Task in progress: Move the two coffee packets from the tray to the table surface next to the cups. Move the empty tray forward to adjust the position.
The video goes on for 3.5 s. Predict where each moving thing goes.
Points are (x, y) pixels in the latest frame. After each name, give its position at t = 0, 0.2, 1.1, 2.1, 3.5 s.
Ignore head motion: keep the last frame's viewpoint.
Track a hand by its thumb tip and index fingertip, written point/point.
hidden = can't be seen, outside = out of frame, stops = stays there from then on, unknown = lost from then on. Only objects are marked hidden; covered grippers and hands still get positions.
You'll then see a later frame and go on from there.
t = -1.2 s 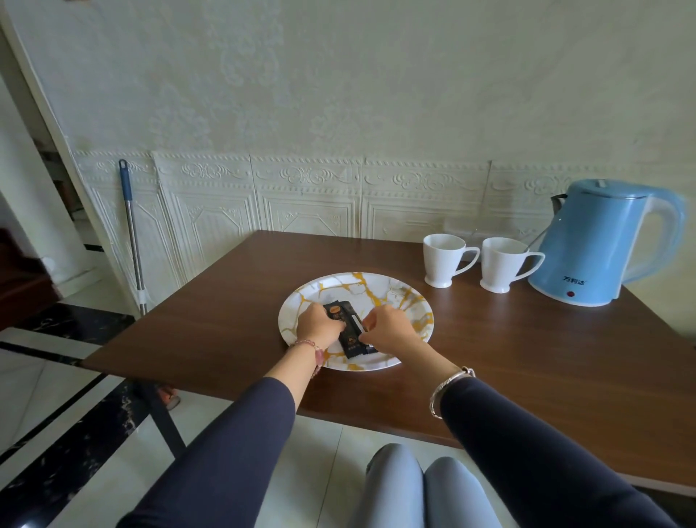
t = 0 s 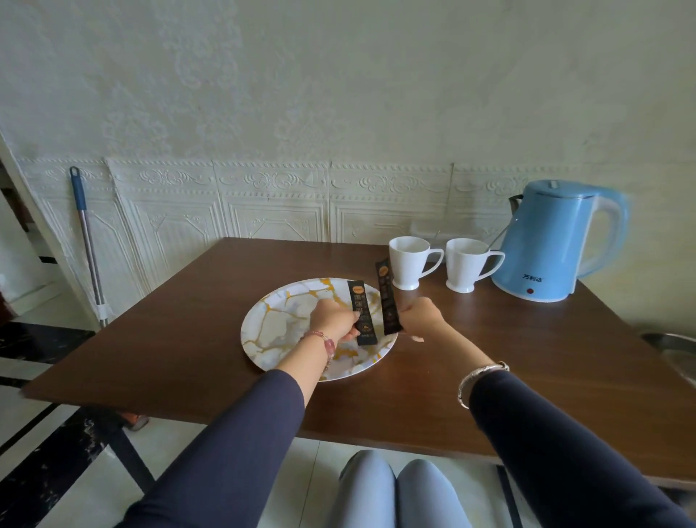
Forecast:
black coffee packet: (362, 312) (397, 305) (439, 325) (434, 313) (425, 312)
black coffee packet: (387, 296) (421, 301) (461, 326) (460, 316) (452, 315)
white and gold marbled tray: (318, 327) (318, 327) (318, 327) (318, 327) (284, 301)
left hand: (355, 314)/(353, 320) (383, 308)/(385, 311) (453, 337)/(429, 315) (432, 315)/(415, 314) (252, 325)/(240, 317)
right hand: (408, 317)/(408, 323) (432, 325)/(431, 332) (463, 330)/(473, 332) (470, 315)/(470, 332) (335, 314)/(335, 313)

